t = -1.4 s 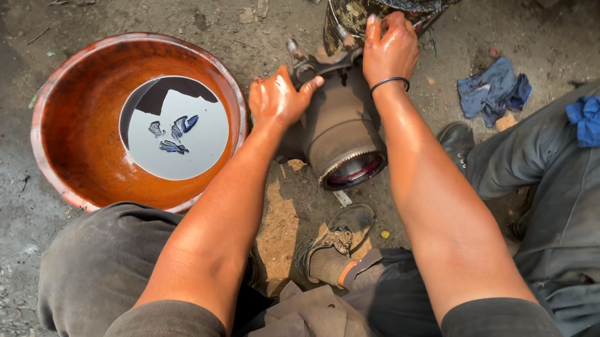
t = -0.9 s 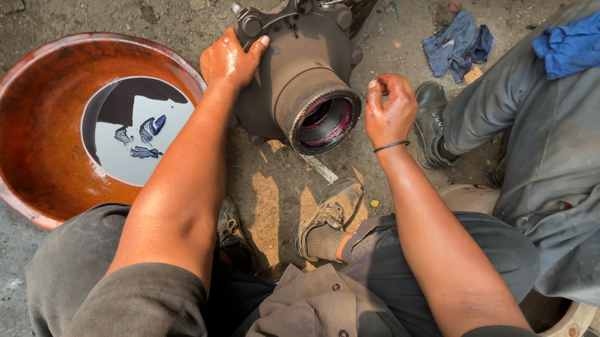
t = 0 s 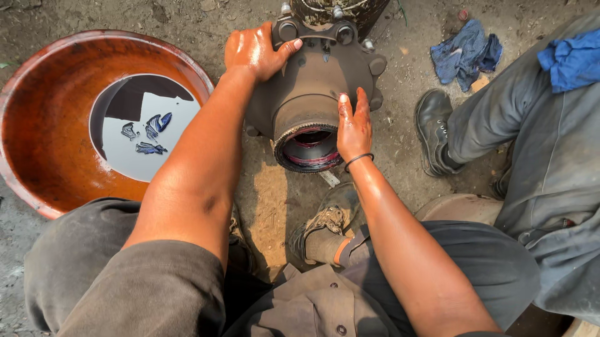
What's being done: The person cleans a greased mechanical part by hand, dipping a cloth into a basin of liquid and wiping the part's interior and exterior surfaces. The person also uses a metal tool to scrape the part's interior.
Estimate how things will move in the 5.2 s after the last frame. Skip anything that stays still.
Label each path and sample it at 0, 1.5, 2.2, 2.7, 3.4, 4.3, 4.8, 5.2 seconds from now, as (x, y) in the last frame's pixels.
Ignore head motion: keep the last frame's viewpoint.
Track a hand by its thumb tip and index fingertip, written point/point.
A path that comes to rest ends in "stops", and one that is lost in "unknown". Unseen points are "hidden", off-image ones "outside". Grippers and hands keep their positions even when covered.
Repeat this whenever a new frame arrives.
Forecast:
metal wheel hub with studded flange: (312, 92) (319, 79) (324, 80) (326, 82) (327, 80) (317, 68) (317, 72) (316, 77)
left hand: (298, 45)/(269, 37) (342, 75)/(332, 86) (344, 75)/(336, 75) (343, 75)/(341, 79) (344, 73)/(342, 80) (346, 75)/(341, 79) (347, 79)/(343, 82) (346, 72)/(339, 87)
right hand: (340, 96)/(360, 87) (315, 126)/(314, 118) (319, 128)/(319, 120) (311, 124)/(303, 117) (318, 118)/(311, 106) outside (369, 9)/outside (382, 99)/(376, 91)

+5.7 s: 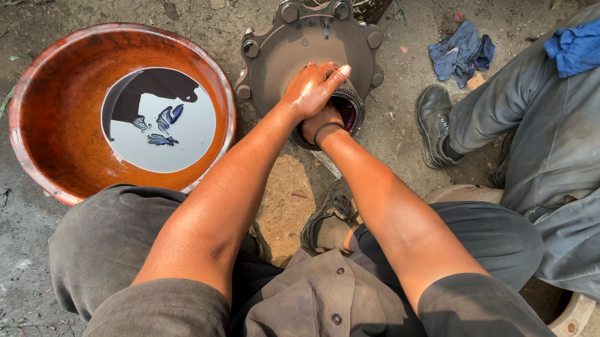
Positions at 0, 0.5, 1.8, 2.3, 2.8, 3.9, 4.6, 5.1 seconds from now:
metal wheel hub with studded flange: (315, 72) (314, 72) (316, 75) (317, 60) (322, 63) (324, 69) (323, 74) (323, 74)
right hand: (302, 116)/(303, 103) (305, 116)/(308, 103) (380, 43)/(386, 56) unknown

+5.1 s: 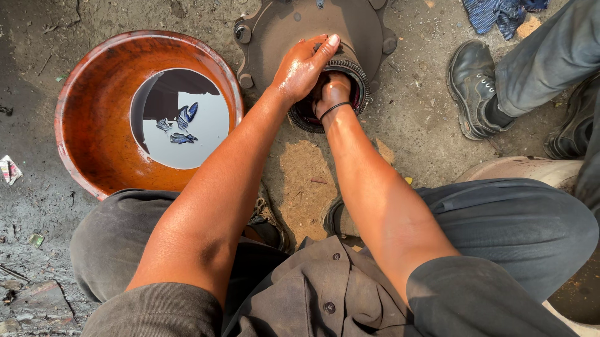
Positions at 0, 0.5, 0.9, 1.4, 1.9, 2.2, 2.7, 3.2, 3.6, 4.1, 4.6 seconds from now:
left hand: (335, 38)/(331, 39) (335, 36)/(336, 44) (336, 37)/(337, 49) (338, 43)/(335, 45) (337, 38)/(337, 49) (338, 34)/(338, 44) (335, 41)/(336, 51) (337, 43)/(338, 48) stops
right hand: (328, 68)/(315, 64) (311, 90)/(309, 81) (328, 118)/(331, 115) unknown

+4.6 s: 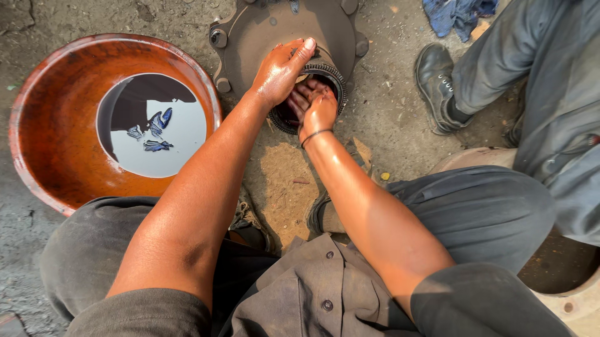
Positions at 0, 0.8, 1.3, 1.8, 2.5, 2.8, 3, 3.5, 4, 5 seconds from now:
metal wheel hub with studded flange: (294, 54) (288, 46) (282, 32) (282, 34) (281, 47) (280, 51) (284, 44) (294, 41) (293, 42) (286, 44)
left hand: (311, 40)/(310, 50) (318, 48)/(318, 51) (322, 45)/(317, 49) (316, 36)/(315, 41) (303, 27)/(310, 52) (304, 29)/(310, 48) (307, 29)/(311, 48) (315, 25)/(315, 43) (312, 26)/(313, 42) (306, 27)/(309, 43)

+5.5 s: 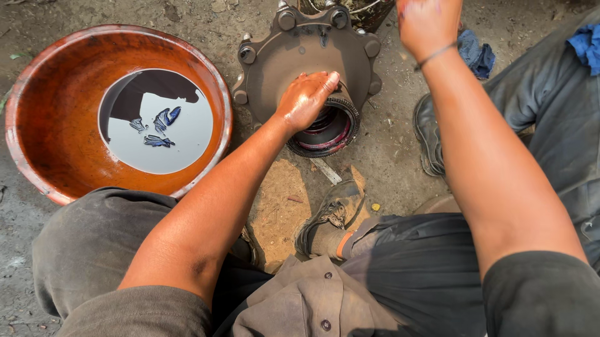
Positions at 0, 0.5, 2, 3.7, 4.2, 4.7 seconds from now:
metal wheel hub with studded flange: (310, 79) (313, 73) (314, 86) (313, 77) (315, 67) (311, 69)
left hand: (333, 75)/(334, 89) (330, 76)/(335, 89) (339, 74)/(334, 89) (336, 70)/(333, 87) (337, 77)/(335, 78) (333, 71)/(331, 77)

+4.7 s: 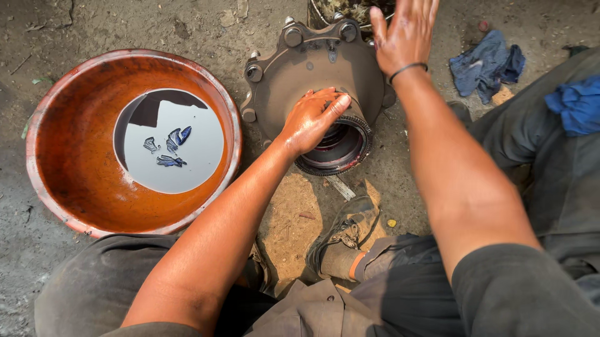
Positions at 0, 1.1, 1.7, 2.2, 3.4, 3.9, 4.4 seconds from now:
left hand: (345, 99)/(343, 100) (348, 89)/(346, 97) (347, 90)/(346, 105) (346, 88)/(347, 98) (346, 110)/(343, 107) (355, 112)/(350, 110) (350, 112)/(345, 105)

